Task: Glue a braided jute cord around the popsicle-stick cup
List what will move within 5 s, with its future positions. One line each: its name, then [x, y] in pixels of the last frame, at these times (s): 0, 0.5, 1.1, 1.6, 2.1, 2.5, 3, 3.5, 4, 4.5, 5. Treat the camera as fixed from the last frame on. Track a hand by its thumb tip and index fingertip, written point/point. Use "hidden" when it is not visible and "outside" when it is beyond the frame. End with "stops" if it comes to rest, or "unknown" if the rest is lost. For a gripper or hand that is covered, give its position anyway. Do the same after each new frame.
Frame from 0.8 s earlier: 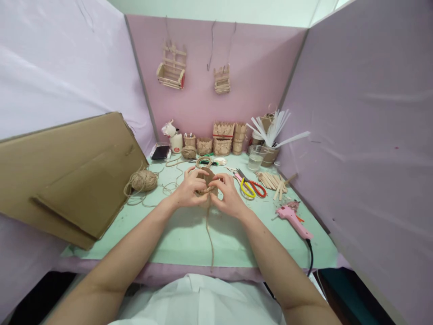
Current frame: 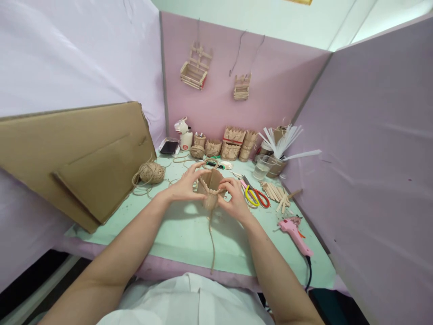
braided jute cord: [210, 218] [210, 218] [209, 218] [210, 218] [210, 218] [210, 218] [211, 218] [211, 219] [212, 219] [212, 221] [211, 229]
left hand: [208, 199]/[213, 173] [207, 193]/[206, 190] [204, 189]/[205, 188] [215, 199]/[214, 194] [215, 198]/[215, 195] [216, 197]/[213, 196] [218, 198]/[220, 187] [216, 195]/[217, 195] [214, 196]/[216, 195] [210, 200]/[212, 201] [200, 203]/[204, 204]
right hand: [219, 195]/[218, 192] [218, 196]/[218, 193] [219, 196]/[217, 191] [219, 195]/[218, 191] [220, 195]/[218, 190] [221, 195]/[220, 186] [227, 194]/[226, 194] [221, 199]/[221, 202] [224, 197]/[221, 200] [216, 201]/[215, 202] [207, 204]/[204, 204]

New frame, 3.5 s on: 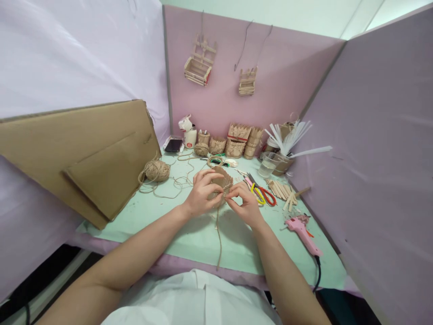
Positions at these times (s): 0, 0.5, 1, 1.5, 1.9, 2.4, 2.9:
braided jute cord: [218, 217] [218, 216] [219, 219] [217, 226] [218, 230] [217, 228] [217, 226]
left hand: [222, 193]/[223, 193] [220, 194]/[222, 193] [216, 198]/[218, 199] [206, 201]/[210, 202] stops
right hand: [227, 197]/[228, 200] [230, 195]/[228, 197] [222, 199]/[221, 200] [213, 202]/[210, 202] [212, 201]/[211, 204] [212, 202]/[210, 200] [215, 201]/[214, 204]

